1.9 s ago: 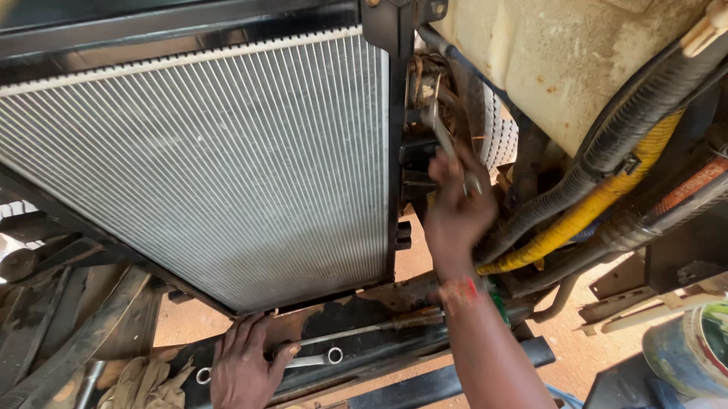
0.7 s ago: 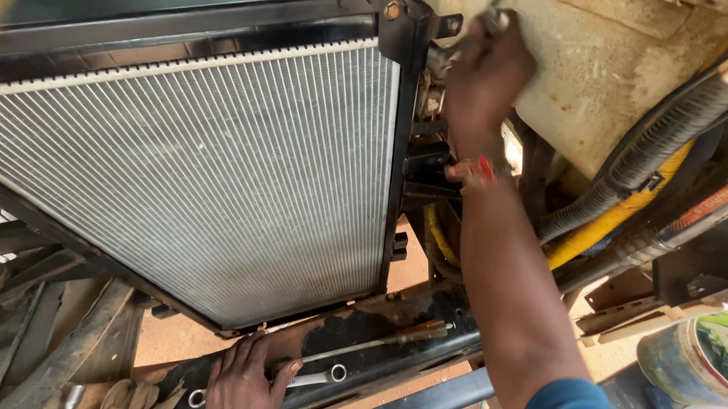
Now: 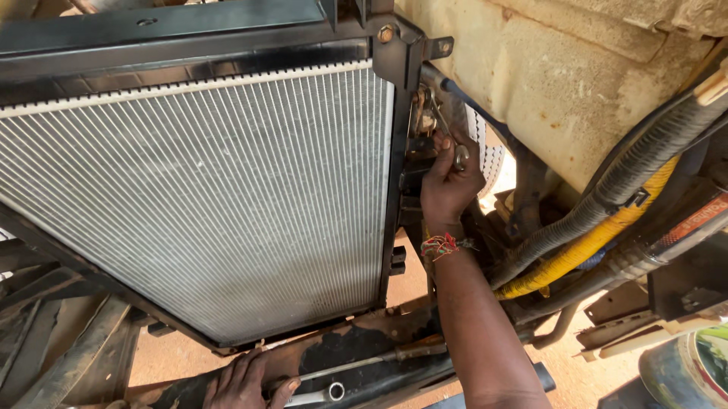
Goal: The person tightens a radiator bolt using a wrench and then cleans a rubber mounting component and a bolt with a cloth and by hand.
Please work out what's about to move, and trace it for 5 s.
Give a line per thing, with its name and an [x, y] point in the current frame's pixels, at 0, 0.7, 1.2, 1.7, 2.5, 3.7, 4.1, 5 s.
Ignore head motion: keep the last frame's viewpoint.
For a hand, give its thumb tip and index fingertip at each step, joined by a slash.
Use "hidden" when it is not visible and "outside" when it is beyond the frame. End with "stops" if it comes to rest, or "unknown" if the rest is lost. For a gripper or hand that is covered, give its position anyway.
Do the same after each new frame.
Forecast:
silver open-end wrench: [446, 128] [456, 124] [443, 136] [467, 113] [478, 59] [455, 126] [468, 86] [468, 156]
right hand: [448, 141]/[453, 130] [458, 135]/[461, 125] [445, 147]/[445, 133] [471, 117]/[468, 104] [472, 52]/[468, 61] [455, 134]/[457, 126] [461, 88]/[458, 88] [491, 163]/[478, 160]

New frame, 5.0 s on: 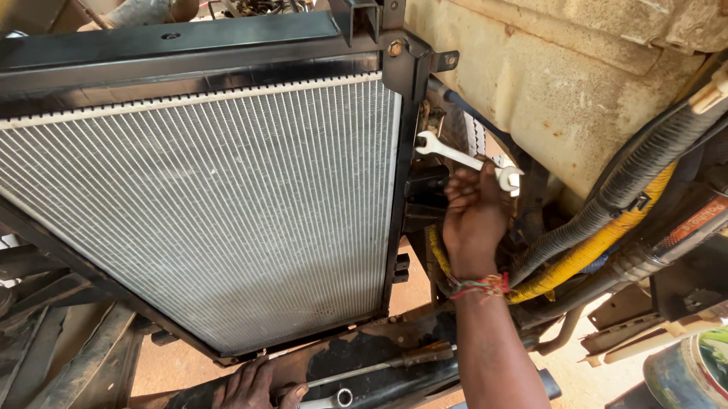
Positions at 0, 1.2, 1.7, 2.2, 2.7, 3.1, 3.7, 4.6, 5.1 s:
silver open-end wrench: [469, 160] [462, 131] [448, 140] [455, 132] [457, 73] [448, 137] [450, 137] [451, 142] [446, 144]
left hand: [299, 385]/[267, 359] [303, 386]/[270, 358] [302, 385]/[272, 354] [299, 389]/[267, 365] [297, 392]/[266, 362] [296, 391]/[265, 366] [294, 391]/[265, 373] [299, 396]/[269, 367] [298, 392]/[266, 363]
right hand: [491, 167]/[479, 164] [464, 136]/[461, 130] [449, 145]/[445, 139] [461, 138]/[458, 136] [463, 75]/[463, 77] [454, 151]/[453, 145] [459, 147]/[459, 141] [459, 161]/[460, 149] [452, 171]/[452, 156]

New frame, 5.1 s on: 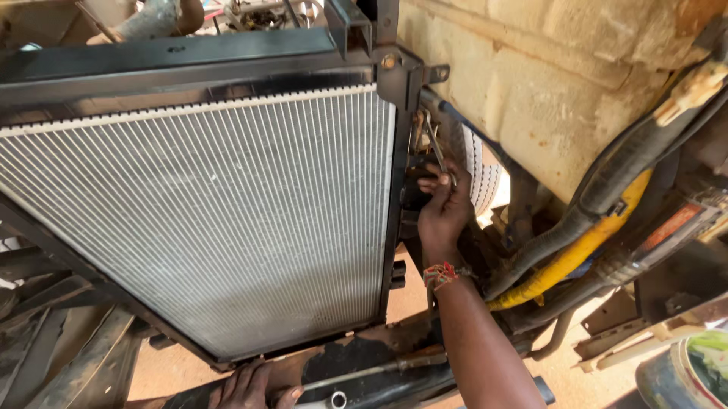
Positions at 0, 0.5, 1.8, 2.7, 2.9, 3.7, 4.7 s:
silver open-end wrench: [438, 151] [455, 132] [446, 145] [429, 139] [442, 107] [434, 151] [433, 156]
right hand: [444, 177]/[444, 162] [461, 142]/[460, 139] [453, 169]/[448, 161] [433, 152]/[431, 142] [443, 106]/[442, 100] [436, 172]/[437, 162] [448, 157]/[440, 183]

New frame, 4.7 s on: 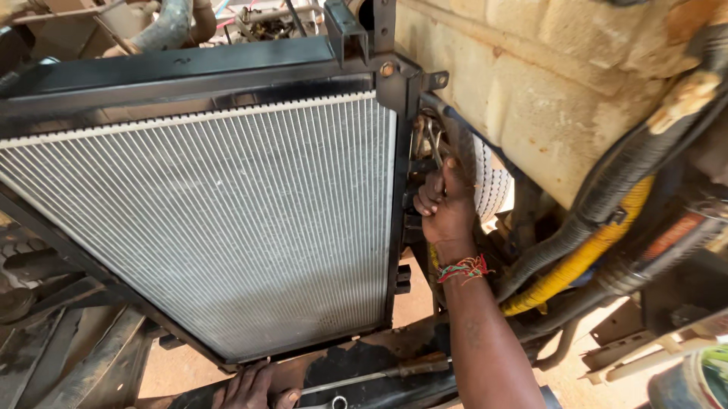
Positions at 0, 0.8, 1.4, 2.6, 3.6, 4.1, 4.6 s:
silver open-end wrench: [439, 159] [448, 142] [428, 158] [370, 376] outside outside outside
left hand: [293, 387]/[269, 362] [287, 394]/[259, 371] [291, 397]/[265, 376] [285, 395]/[258, 371] [294, 402]/[272, 386] [296, 402]/[274, 387] [313, 407]/[288, 387]
right hand: [454, 160]/[445, 186] [472, 140]/[460, 174] [433, 168]/[440, 193] outside outside outside outside

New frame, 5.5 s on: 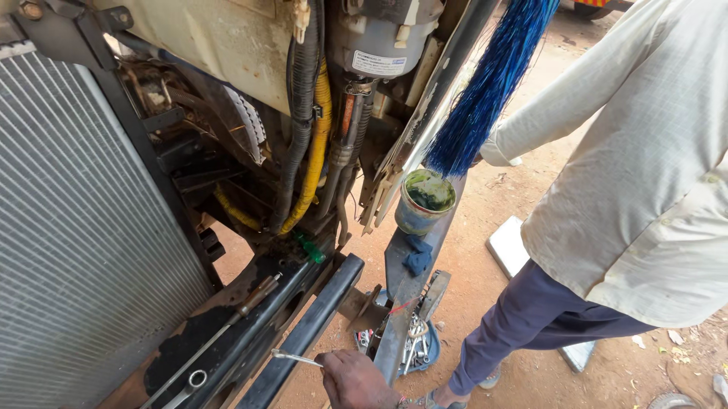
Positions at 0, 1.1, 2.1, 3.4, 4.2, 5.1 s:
silver open-end wrench: [305, 360] [331, 362] [212, 139] [204, 152] [216, 203] [251, 357]
left hand: [162, 374]/[121, 362] outside outside outside outside outside
right hand: [325, 375]/[321, 364] [339, 370]/[338, 364] [202, 143]/[190, 137] [181, 156]/[181, 139] [201, 198]/[193, 206] [247, 360]/[256, 356]

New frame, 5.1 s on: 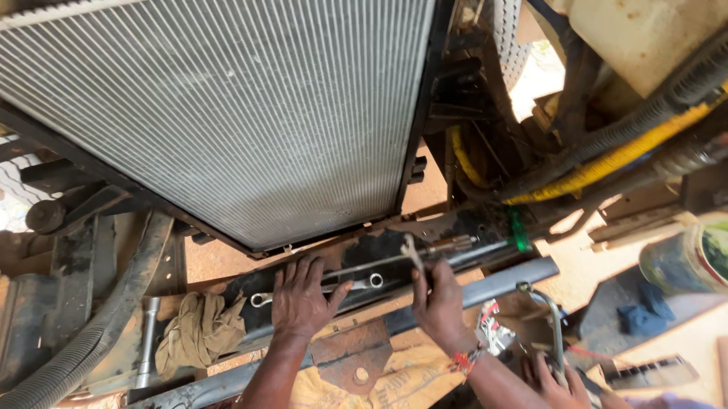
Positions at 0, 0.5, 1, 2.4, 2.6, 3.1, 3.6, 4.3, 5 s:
silver open-end wrench: [421, 269] [453, 313] [465, 369] [471, 367] [469, 363] [469, 358] [463, 358] stops
right hand: [417, 269]/[425, 271] [442, 317]/[451, 307] [464, 380]/[472, 373] [466, 368]/[476, 363] [465, 370]/[473, 364] [466, 367]/[474, 363] [462, 366]/[468, 366] [462, 361]/[470, 361] [462, 358]/[468, 360]

